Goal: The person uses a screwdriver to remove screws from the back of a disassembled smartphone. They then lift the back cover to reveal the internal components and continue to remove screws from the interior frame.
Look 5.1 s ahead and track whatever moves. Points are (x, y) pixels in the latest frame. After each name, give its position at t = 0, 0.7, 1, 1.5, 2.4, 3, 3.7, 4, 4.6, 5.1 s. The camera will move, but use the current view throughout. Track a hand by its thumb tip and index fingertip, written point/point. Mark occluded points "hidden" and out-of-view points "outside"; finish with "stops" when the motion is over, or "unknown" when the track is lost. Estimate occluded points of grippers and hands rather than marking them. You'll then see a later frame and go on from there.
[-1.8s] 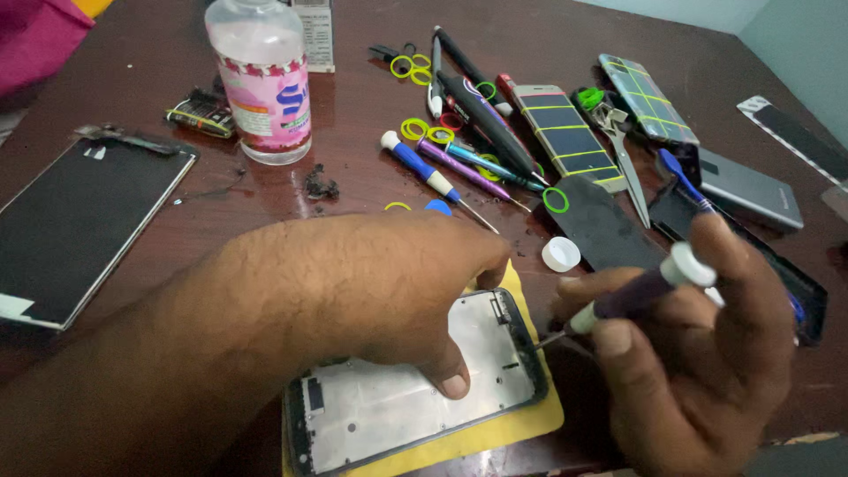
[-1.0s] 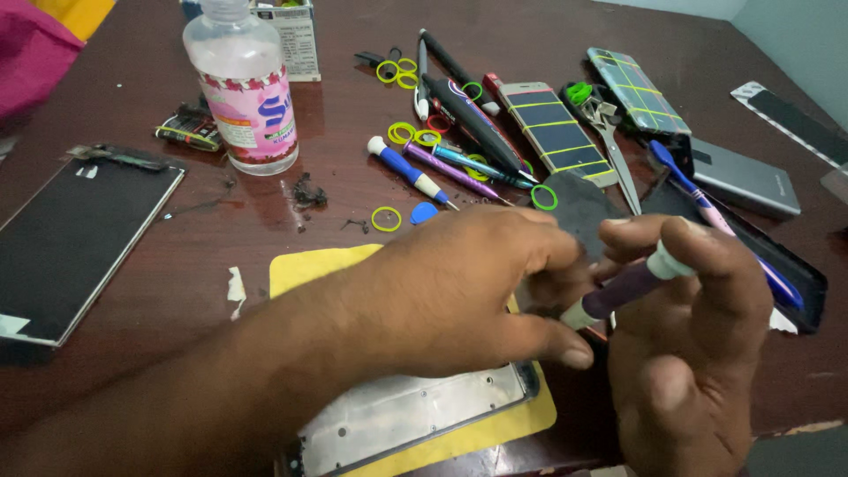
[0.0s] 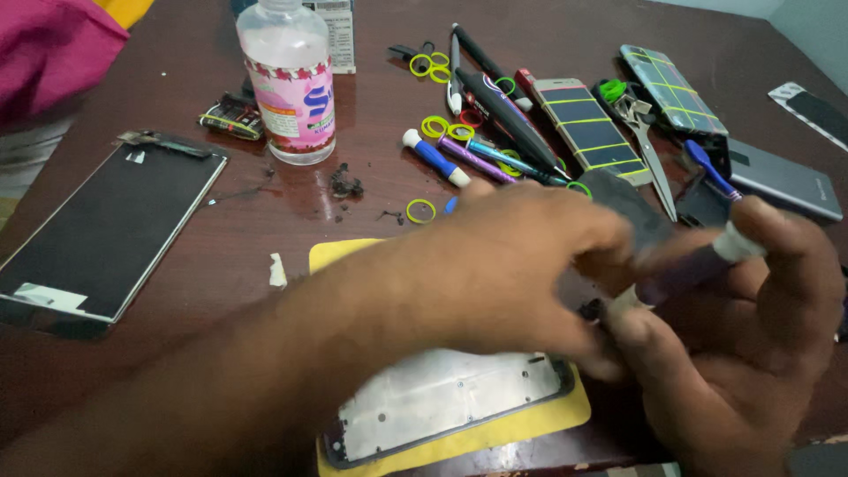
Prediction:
purple and white screwdriver: (666, 282) (670, 292) (667, 287) (665, 286) (683, 283) (775, 315) (726, 309) (782, 287) (802, 290) (702, 320)
left hand: (618, 384)/(626, 288) (510, 367)/(554, 297) (517, 368)/(549, 292) (517, 370)/(547, 295) (532, 359)/(551, 325) (550, 364)/(533, 333) (395, 251)/(437, 206) (411, 239)/(448, 221) (423, 264)/(451, 233) (542, 413)/(574, 353)
right hand: (626, 310)/(746, 206) (637, 313)/(779, 219) (637, 315)/(772, 220) (633, 305)/(780, 206) (648, 301)/(792, 220) (712, 335)/outside (700, 308)/(841, 255) (761, 280)/outside (756, 296)/outside (660, 321)/(824, 267)

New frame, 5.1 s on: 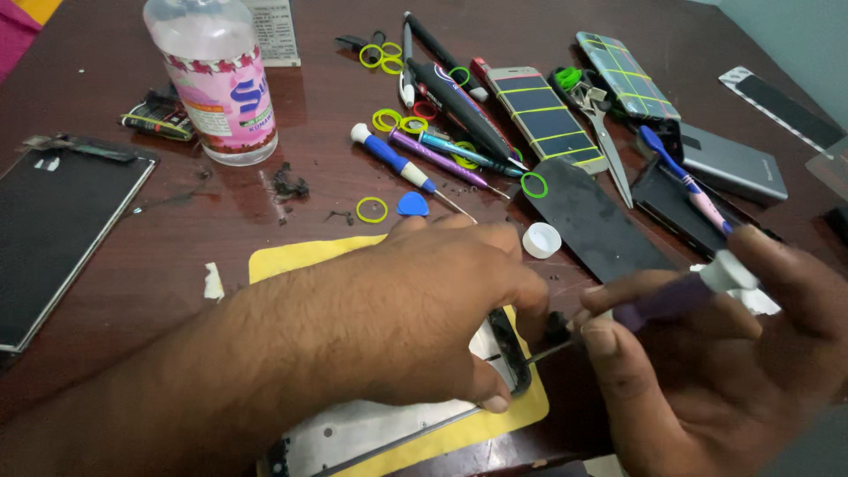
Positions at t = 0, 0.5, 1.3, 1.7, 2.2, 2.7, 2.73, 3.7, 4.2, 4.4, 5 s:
purple and white screwdriver: (644, 310) (638, 332) (629, 325) (617, 328) (614, 321) (625, 317) (623, 317) (622, 346) (615, 336) (611, 332) (625, 338)
left hand: (494, 413)/(525, 349) (497, 397)/(529, 345) (491, 397)/(521, 340) (511, 384)/(540, 339) (471, 427)/(471, 261) (463, 431)/(509, 254) (468, 427)/(505, 260) (469, 389)/(484, 283) (456, 380)/(490, 305) stops
right hand: (605, 313)/(754, 253) (578, 337)/(751, 255) (591, 332)/(733, 272) (566, 333)/(722, 263) (568, 346)/(715, 276) (599, 345)/(709, 228) (609, 348)/(710, 232) (620, 323)/(581, 275) (615, 336)/(565, 269) (631, 332)/(592, 276) (630, 355)/(583, 277)

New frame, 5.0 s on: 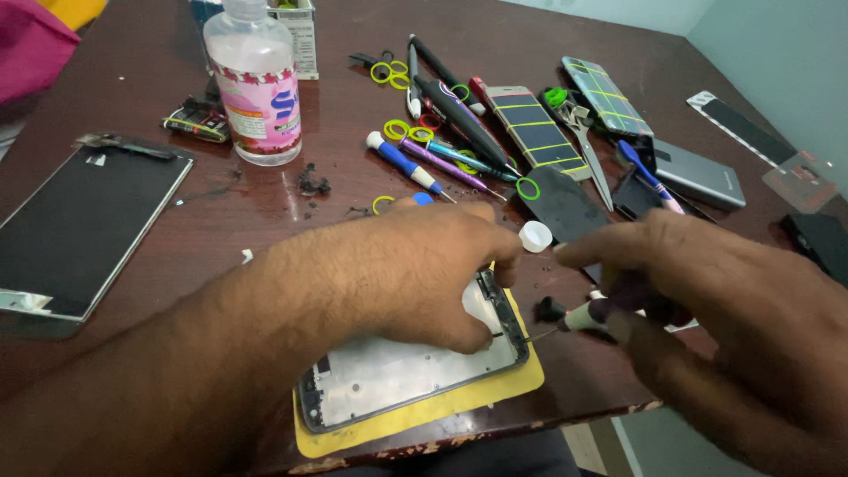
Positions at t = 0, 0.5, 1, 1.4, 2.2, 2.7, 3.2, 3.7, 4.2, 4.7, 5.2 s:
purple and white screwdriver: (610, 307) (610, 307) (606, 308) (611, 306) (671, 305) (546, 180) (525, 190) (520, 219) (544, 219) (526, 231) (523, 232)
opened smartphone frame with silver plate: (412, 352) (412, 352) (412, 352) (412, 352) (412, 352) (412, 352) (412, 352) (412, 352) (444, 363) (453, 363) (453, 363)
left hand: (469, 348)/(495, 292) (473, 349)/(488, 296) (506, 364)/(496, 329) (511, 367)/(492, 327) (532, 356)/(514, 323) (386, 254)/(418, 220) (380, 253)/(421, 226) (393, 291)/(397, 240) (390, 299)/(399, 234) (383, 298)/(390, 238) (382, 301)/(396, 249)
right hand: (613, 321)/(575, 259) (598, 306)/(567, 253) (597, 319)/(572, 263) (611, 346)/(593, 271) (667, 298)/(705, 233) (546, 192)/(564, 111) (501, 224)/(550, 102) (492, 257)/(528, 131) (526, 258)/(542, 139) (495, 265)/(531, 142) (499, 268)/(532, 150)

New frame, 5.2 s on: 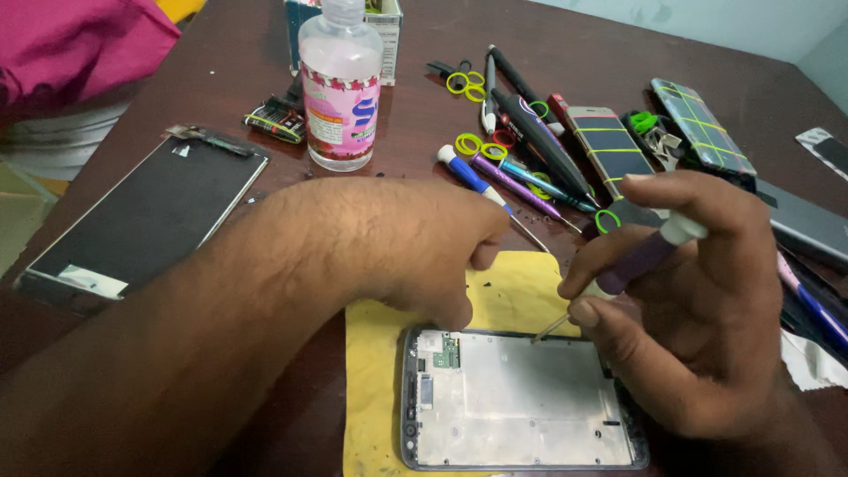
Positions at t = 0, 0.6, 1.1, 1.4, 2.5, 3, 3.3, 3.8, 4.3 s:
purple and white screwdriver: (623, 272) (603, 299) (613, 293) (615, 291) (612, 285) (615, 281) (621, 275) stops
left hand: (448, 324)/(465, 269) (564, 354)/(548, 331) (601, 355)/(586, 339) (603, 352)/(599, 327) (621, 363)/(629, 298) (592, 345)/(546, 297) (483, 367)/(504, 284) (485, 375)/(493, 287) (488, 372)/(487, 286)
right hand: (588, 308)/(643, 182) (597, 355)/(621, 246) (596, 377)/(632, 249) (619, 387)/(652, 248) (668, 371)/(633, 243) (640, 348)/(641, 233) (571, 306)/(640, 205) (585, 323)/(632, 198) (595, 307)/(629, 171)

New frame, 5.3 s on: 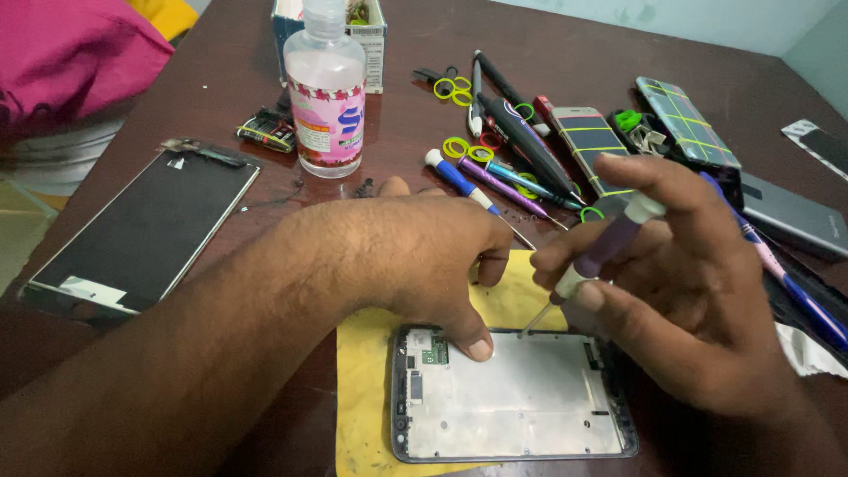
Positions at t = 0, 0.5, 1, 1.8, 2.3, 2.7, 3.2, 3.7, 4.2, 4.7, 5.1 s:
purple and white screwdriver: (595, 258) (592, 262) (617, 251) (707, 180) (692, 186) (683, 186) (676, 190) (671, 193) (668, 199) (639, 242) (592, 266)
left hand: (472, 363)/(469, 286) (478, 369)/(484, 306) (497, 352)/(494, 336) (483, 350)/(485, 320) (489, 350)/(494, 321) (499, 356)/(494, 326) (497, 351)/(497, 329) (515, 326)/(514, 329) (517, 320)/(499, 319) (510, 250)/(479, 263) (470, 293)/(451, 275)
right hand: (573, 299)/(599, 160) (581, 307)/(606, 164) (608, 292)/(659, 165) (668, 206)/(778, 111) (650, 208)/(758, 123) (644, 208)/(750, 117) (641, 209)/(745, 116) (630, 216)/(730, 125) (630, 229)/(722, 129) (601, 266)/(678, 132) (567, 300)/(628, 170)

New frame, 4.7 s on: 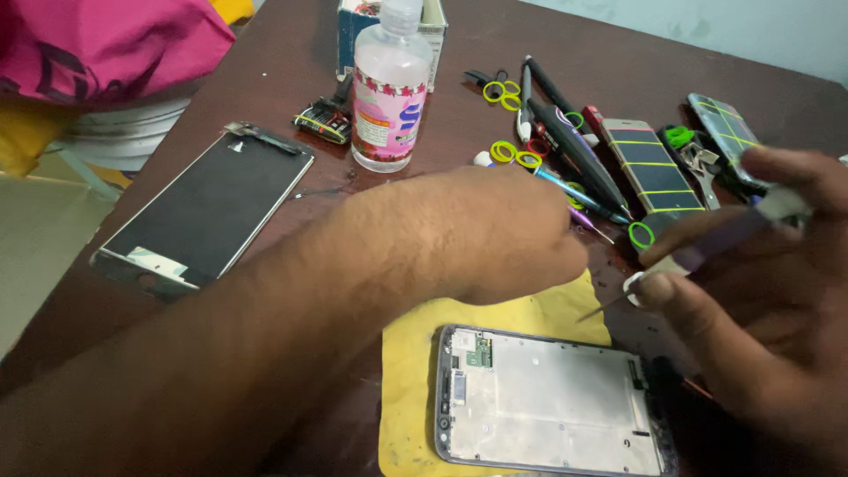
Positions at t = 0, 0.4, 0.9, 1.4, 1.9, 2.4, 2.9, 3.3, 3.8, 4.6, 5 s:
purple and white screwdriver: (696, 253) (647, 274) (621, 281) (609, 288) (643, 285) (630, 280) (635, 274) stops
opened smartphone frame with silver plate: (551, 403) (551, 403) (551, 403) (551, 403) (585, 397) (576, 395) stops
left hand: (557, 252)/(520, 264) (511, 292)/(490, 274) (472, 320)/(500, 286) (462, 318)/(496, 280) (458, 307)/(478, 282) (511, 459)/(504, 326) (508, 424)/(478, 339) (497, 407)/(496, 312) (496, 407)/(494, 319) (512, 379)/(495, 316) (499, 249)/(500, 244)
right hand: (652, 275)/(748, 144) (616, 306)/(694, 180) (595, 314)/(662, 187) (563, 325)/(650, 190) (587, 318)/(679, 200) (577, 297)/(668, 201) (601, 308)/(665, 199) (615, 315)/(666, 196) (607, 299)/(664, 173) (630, 323)/(677, 192) (618, 317)/(675, 174)

